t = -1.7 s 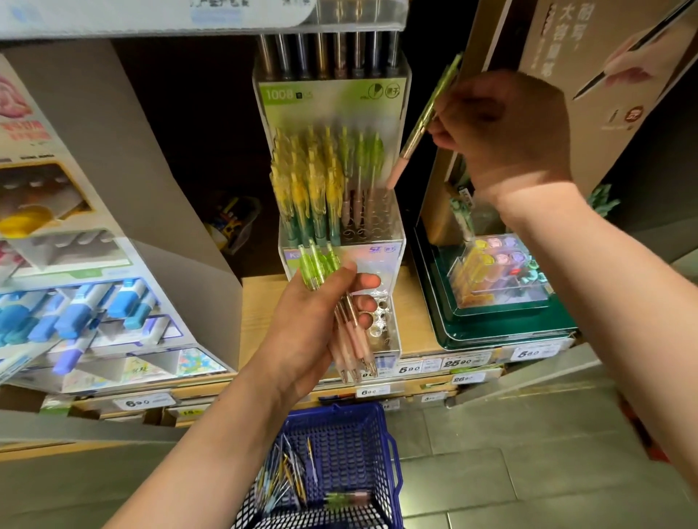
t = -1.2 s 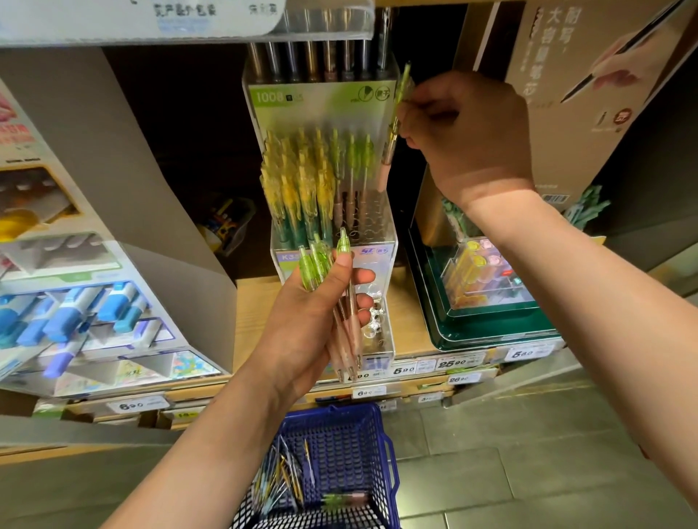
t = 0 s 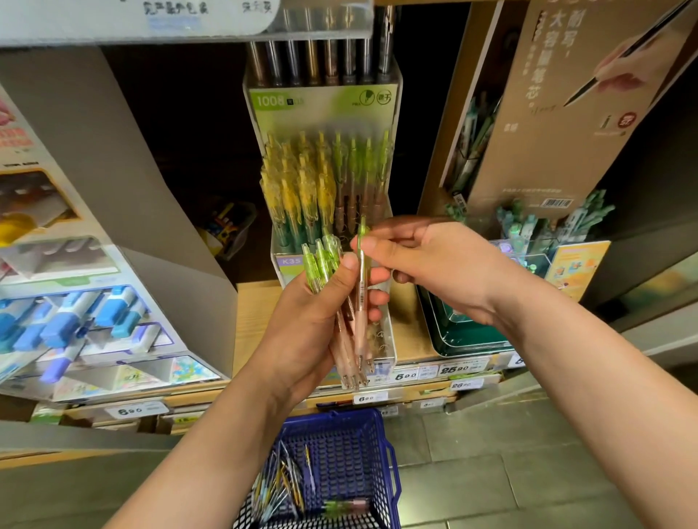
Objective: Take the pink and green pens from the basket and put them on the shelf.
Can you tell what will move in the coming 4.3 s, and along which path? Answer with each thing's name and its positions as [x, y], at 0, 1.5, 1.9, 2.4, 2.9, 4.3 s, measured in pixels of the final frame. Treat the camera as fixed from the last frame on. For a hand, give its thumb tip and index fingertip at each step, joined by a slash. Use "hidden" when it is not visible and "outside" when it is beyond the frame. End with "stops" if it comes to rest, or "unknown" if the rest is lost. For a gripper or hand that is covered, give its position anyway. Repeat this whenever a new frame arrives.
bunch of pink and green pens: [340, 313] [324, 326] [330, 319] [339, 326] stops
pink and green pen: hidden [340, 306] [363, 256] [365, 162] [354, 193] [354, 193]
pink and green pen: hidden hidden hidden hidden [352, 303] [368, 191]
left hand: [355, 261]/[384, 274] [342, 283]/[357, 283] [335, 261]/[354, 265] [356, 285]/[349, 282] [353, 278]/[362, 266] [355, 273]/[359, 270]
right hand: [364, 237]/[360, 241] [337, 226]/[359, 242] [370, 202]/[364, 211] [374, 136]/[368, 125] [352, 173]/[357, 169] [369, 161]/[368, 157]

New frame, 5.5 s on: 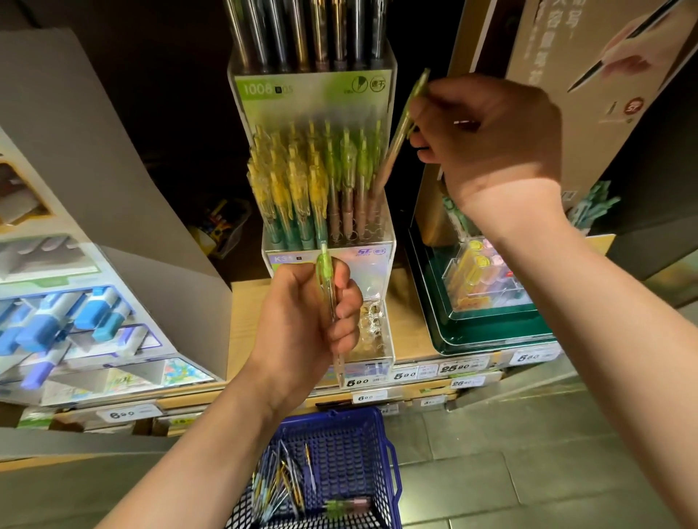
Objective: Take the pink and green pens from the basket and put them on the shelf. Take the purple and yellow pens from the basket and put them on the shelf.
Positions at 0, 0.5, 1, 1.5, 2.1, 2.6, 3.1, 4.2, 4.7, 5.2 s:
pink and green pen: [397, 142] [377, 189] [377, 183] hidden hidden hidden hidden hidden hidden hidden
pink and green pen: [332, 313] [343, 300] [345, 270] [360, 151] [336, 200] [338, 201] hidden hidden hidden hidden
left hand: [322, 269]/[339, 287] [345, 282]/[371, 256] [351, 267]/[357, 252] [334, 267]/[341, 269] [324, 280]/[328, 280] [299, 288]/[310, 287] [191, 400]/[227, 392] [300, 482]/[301, 485] [307, 473]/[308, 478] [298, 486]/[301, 490]
right hand: [416, 93]/[415, 91] [377, 154]/[378, 152] [339, 241]/[353, 248] [358, 119]/[369, 119] [337, 188]/[343, 183] [359, 205]/[348, 196] [263, 399]/[260, 377] [330, 501]/[326, 486] unknown

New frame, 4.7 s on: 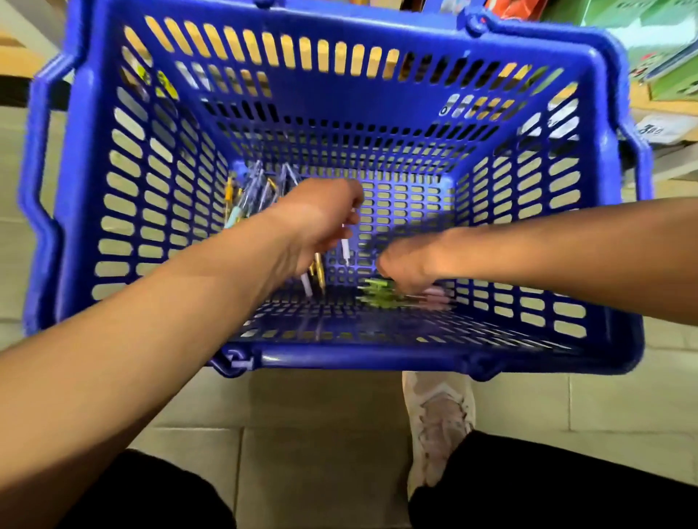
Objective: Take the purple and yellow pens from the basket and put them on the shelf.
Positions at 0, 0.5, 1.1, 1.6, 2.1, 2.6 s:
bunch of pink and green pens: [404, 294] [404, 294] [404, 294] [297, 229] [285, 234] [271, 229]
left hand: [360, 197]/[364, 207] [342, 211]/[351, 218] [312, 195]/[324, 208] [309, 197]/[323, 210] [301, 190]/[313, 204] [291, 206]/[305, 213]

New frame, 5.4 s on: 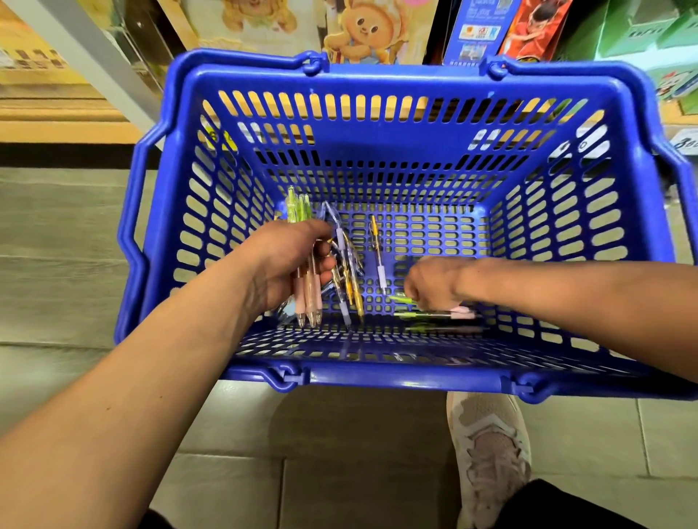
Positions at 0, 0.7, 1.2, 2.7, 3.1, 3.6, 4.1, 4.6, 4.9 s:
bunch of pink and green pens: [304, 260] [308, 261] [302, 260] [311, 254] [313, 256] [357, 196] [367, 191] hidden hidden
pink and green pen: hidden hidden hidden hidden hidden [402, 259] [496, 130] hidden hidden
left hand: [332, 230]/[335, 236] [333, 221]/[341, 235] [336, 231]/[334, 241] [339, 222]/[336, 230] [343, 226]/[337, 230] [377, 159]/[381, 163] [384, 134]/[394, 128] unknown
right hand: [418, 294]/[422, 298] [338, 235]/[326, 233] [428, 305]/[432, 310] unknown

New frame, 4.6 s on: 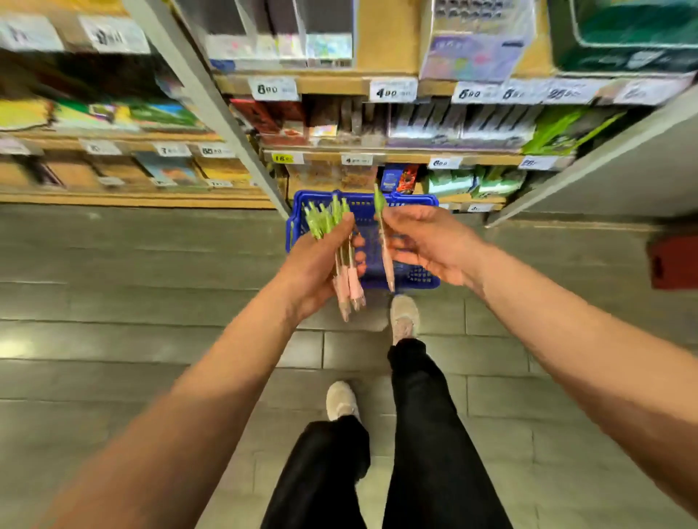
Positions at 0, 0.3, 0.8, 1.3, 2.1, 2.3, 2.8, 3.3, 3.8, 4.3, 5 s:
bunch of pink and green pens: [338, 254] [356, 261] [534, 11] outside outside outside outside outside outside outside outside
pink and green pen: [384, 237] [443, 235] outside outside outside outside hidden hidden hidden hidden hidden
left hand: [353, 221]/[358, 235] [397, 222]/[401, 227] outside outside outside outside outside outside outside outside outside
right hand: [383, 219]/[375, 222] [452, 180]/[446, 179] outside outside outside outside outside outside outside outside outside

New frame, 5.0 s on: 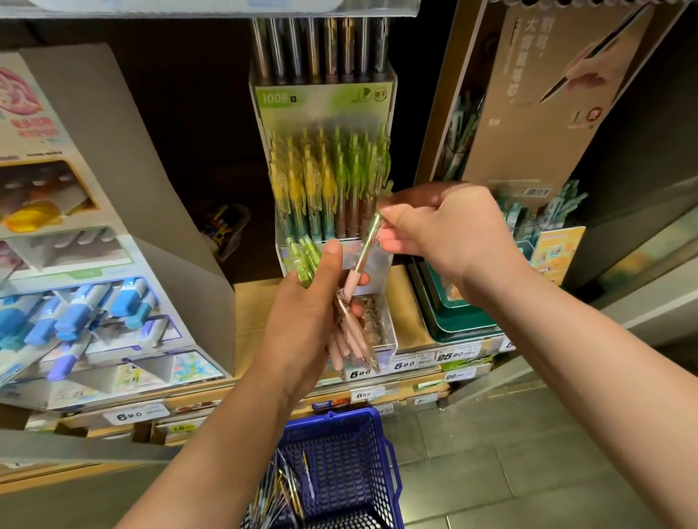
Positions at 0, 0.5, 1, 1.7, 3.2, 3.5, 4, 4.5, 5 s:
bunch of pink and green pens: [333, 305] [334, 311] [334, 313] [335, 297] [314, 313] [316, 321] [304, 326] [317, 316] [317, 304]
pink and green pen: [368, 242] [407, 156] [389, 180] [384, 187] hidden hidden hidden hidden hidden
pink and green pen: hidden hidden [345, 307] [350, 292] hidden hidden hidden hidden hidden
pink and green pen: hidden hidden hidden hidden [328, 308] [334, 317] [386, 178] [363, 190] [358, 202]
left hand: [338, 243]/[372, 279] [339, 251]/[357, 278] [352, 261]/[357, 287] [345, 241]/[366, 258] [334, 276]/[351, 278] [345, 290]/[349, 314] [318, 280]/[309, 293] [335, 282]/[332, 276] [332, 264]/[337, 266]
right hand: [385, 208]/[383, 214] [432, 136]/[426, 124] [403, 162]/[396, 150] [349, 251]/[349, 259] [335, 228]/[351, 250] [325, 268]/[336, 287] [400, 158]/[396, 147] [371, 174]/[373, 154] [364, 210]/[371, 223]

